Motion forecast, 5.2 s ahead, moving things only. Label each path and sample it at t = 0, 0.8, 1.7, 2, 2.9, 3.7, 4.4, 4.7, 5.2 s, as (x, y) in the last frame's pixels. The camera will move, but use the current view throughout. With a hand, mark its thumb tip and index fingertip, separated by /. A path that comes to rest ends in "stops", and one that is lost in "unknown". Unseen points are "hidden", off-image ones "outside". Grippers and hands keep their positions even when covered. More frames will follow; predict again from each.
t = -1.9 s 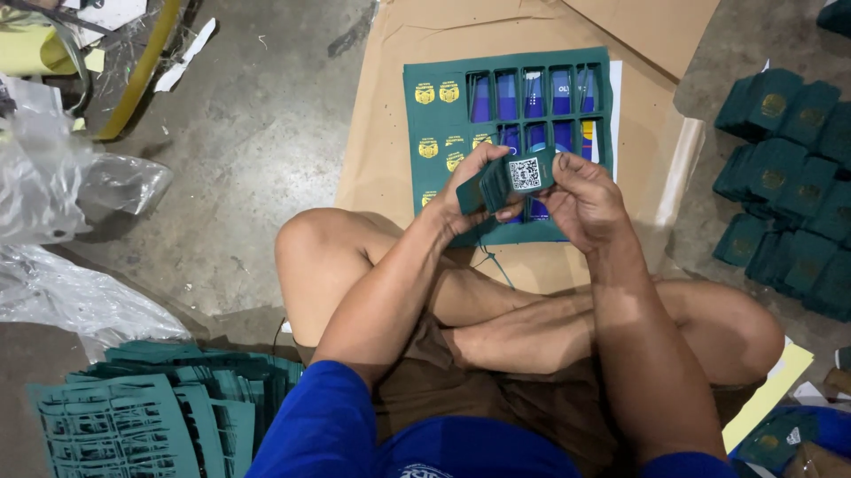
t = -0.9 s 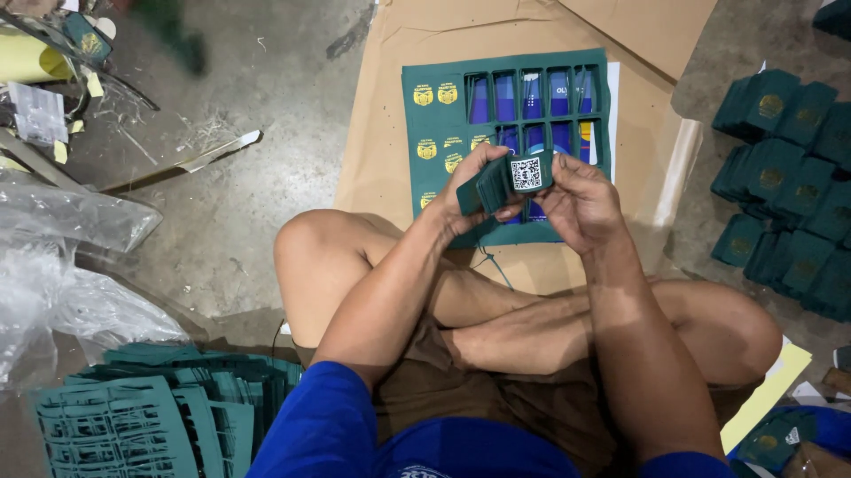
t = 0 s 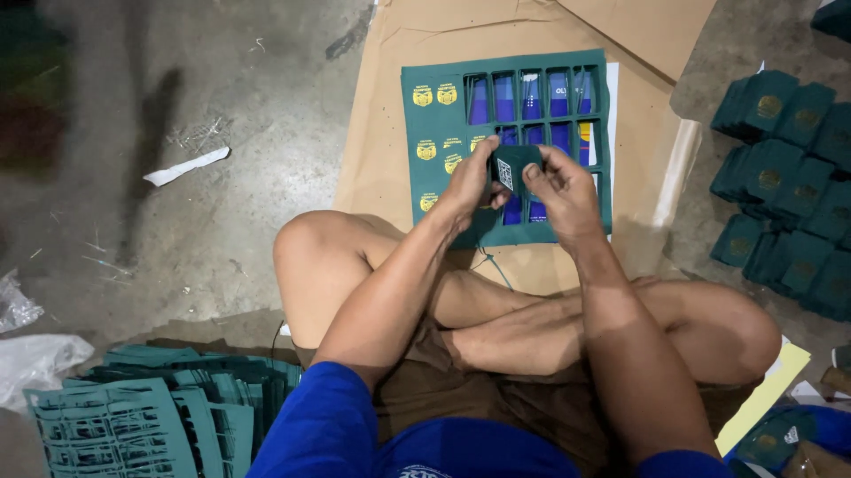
stack of green QR-code tags: (513, 170) (510, 174) (509, 175) (512, 174) (541, 149) (732, 181) (719, 179) (731, 190) (711, 187)
left hand: (491, 137)/(504, 173) (493, 139)/(516, 160) (490, 140)/(514, 145) (536, 214)/(536, 123) (588, 241)/(569, 126) (514, 231)/(521, 179) (517, 235)/(525, 189) (516, 218)/(522, 177) (379, 111)/(369, 89)
right hand: (529, 168)/(521, 156) (555, 154)/(536, 153) (510, 194)/(522, 184) (517, 183)/(521, 173) (549, 196)/(571, 184) (707, 194)/(735, 193) (691, 198)/(728, 187) (679, 212)/(710, 200) (759, 172)/(790, 154)

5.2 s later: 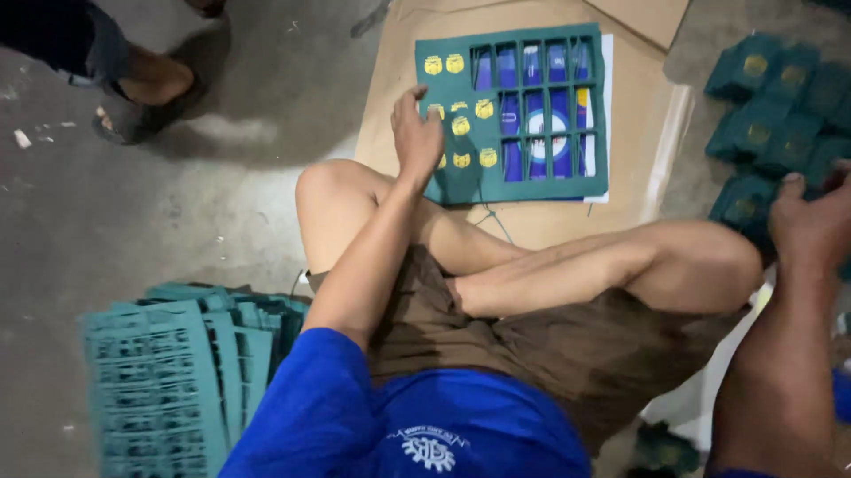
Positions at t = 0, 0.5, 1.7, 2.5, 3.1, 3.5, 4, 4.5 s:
stack of green die-cut sheets with yellow logos: (512, 116) (518, 103) (509, 115) (502, 106) (503, 105) (499, 96) (514, 108) (501, 102)
left hand: (431, 112)/(424, 92) (429, 115)/(426, 122) (462, 139)/(457, 107) (449, 86)/(444, 77) (448, 91)/(444, 81) (398, 67)/(401, 66) (413, 84)/(427, 98) (448, 92)/(450, 76)
right hand: (789, 197)/(821, 181) (614, 130)/(631, 116) (481, 163)/(496, 143) (482, 119)/(498, 114) (486, 116)/(493, 112) (500, 81)/(497, 52) (502, 78)/(498, 71) (501, 103)/(506, 99)

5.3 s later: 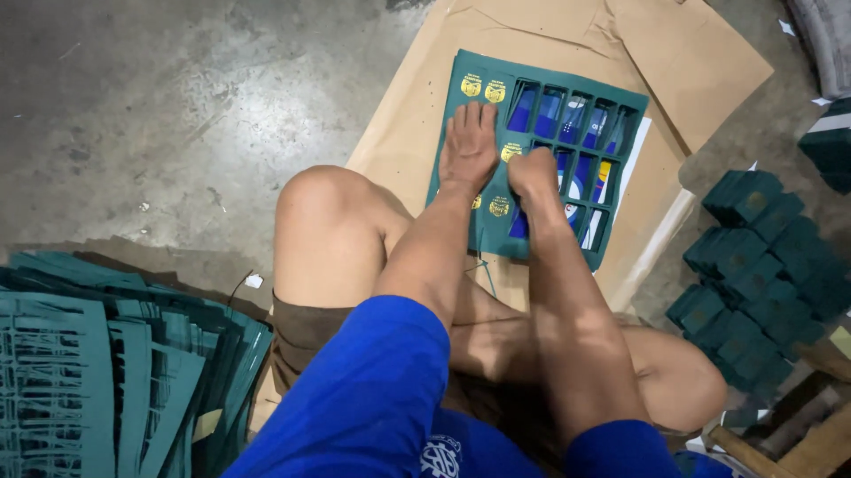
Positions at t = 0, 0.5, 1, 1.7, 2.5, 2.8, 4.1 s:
stack of green QR-code tags: (511, 153) (511, 153) (511, 153) (511, 155) (504, 156) (507, 158) (491, 165)
stack of green die-cut sheets with yellow logos: (539, 158) (538, 158) (542, 159) (538, 161) (533, 163) (538, 161) (521, 180)
left hand: (487, 131)/(492, 113) (486, 129)/(493, 110) (488, 128)/(492, 109) (490, 125)/(495, 109) (482, 129)/(499, 99) (483, 124)/(512, 96) (513, 167)/(495, 137)
right hand: (521, 162)/(521, 164) (519, 156)/(518, 155) (516, 138)/(511, 140) (529, 130)/(511, 142) (521, 131)/(512, 136) (525, 136)/(510, 134) (513, 136)/(492, 142)

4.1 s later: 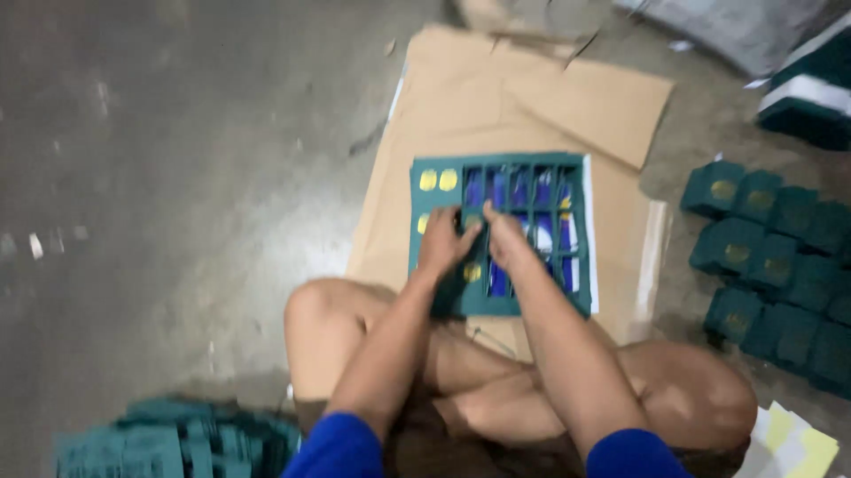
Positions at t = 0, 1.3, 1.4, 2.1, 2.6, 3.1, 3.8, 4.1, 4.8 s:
stack of green QR-code tags: (472, 231) (479, 216) (479, 218) (477, 220) (473, 223) (471, 221) (482, 212) (494, 231) (483, 262)
left hand: (478, 227)/(458, 209) (489, 215)/(473, 220) (487, 216)/(473, 220) (488, 211)/(480, 210) (474, 210)/(472, 207) (452, 195)/(458, 195) (475, 193)/(478, 193) (477, 223)/(477, 219) (495, 250)/(484, 227)
right hand: (486, 202)/(472, 212) (496, 195)/(495, 216) (496, 195)/(488, 209) (494, 194)/(488, 207) (497, 193)/(492, 211) (500, 196)/(485, 207) (484, 229)/(501, 207) (506, 238)/(514, 208) (496, 268)/(506, 236)

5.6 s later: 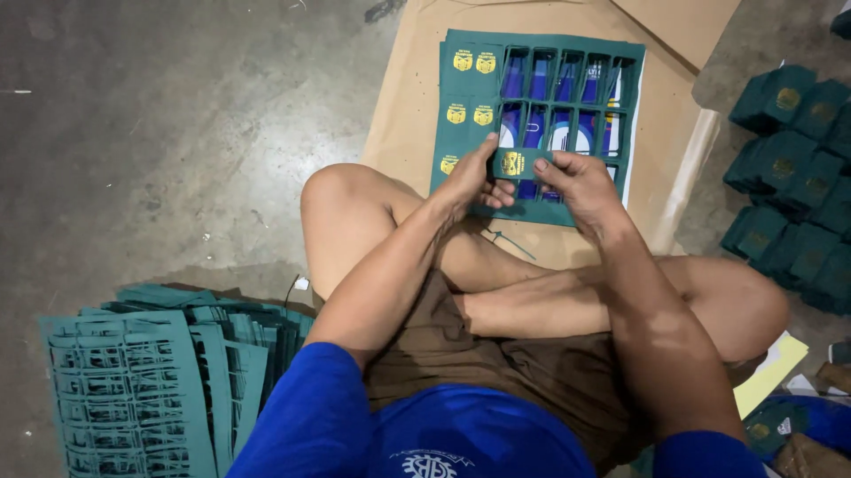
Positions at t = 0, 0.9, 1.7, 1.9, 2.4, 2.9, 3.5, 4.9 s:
stack of green QR-code tags: (519, 163) (519, 167) (511, 178) (491, 157) (519, 153) (510, 167) (511, 168) (516, 173)
left hand: (491, 132)/(511, 168) (490, 123)/(515, 167) (504, 138)/(514, 156) (486, 123)/(496, 128) (484, 120)/(510, 105) (501, 137)/(506, 147) (489, 134)/(506, 156) (502, 141)/(523, 164)
right hand: (537, 165)/(530, 169) (551, 164)/(536, 167) (517, 179)/(518, 169) (530, 159)/(526, 148) (533, 167)/(529, 155) (521, 177)/(524, 150) (533, 171)/(529, 163) (554, 161)/(548, 165)

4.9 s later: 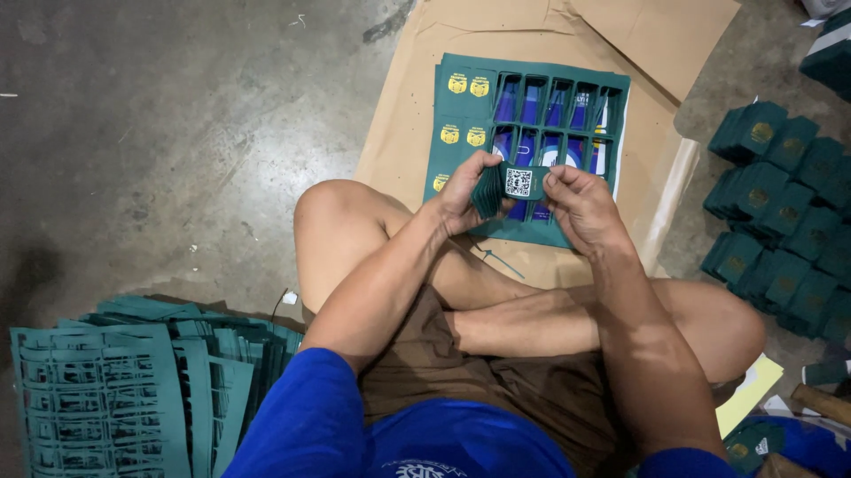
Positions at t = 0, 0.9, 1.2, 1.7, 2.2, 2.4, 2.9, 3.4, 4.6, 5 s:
left hand: (498, 154)/(517, 178) (498, 154)/(519, 173) (499, 155)/(516, 170) (498, 156)/(515, 168) (500, 155)/(517, 169) (500, 155)/(519, 169) (495, 150)/(509, 176) (502, 145)/(509, 160) (500, 158)/(512, 189) (501, 157)/(514, 183)
right hand: (548, 176)/(542, 179) (549, 179)/(539, 176) (551, 179)/(538, 176) (551, 176)/(538, 176) (553, 175)/(540, 177) (552, 175)/(539, 177) (549, 173)/(536, 171) (516, 189)/(525, 167) (551, 171)/(538, 177) (552, 172)/(540, 175)

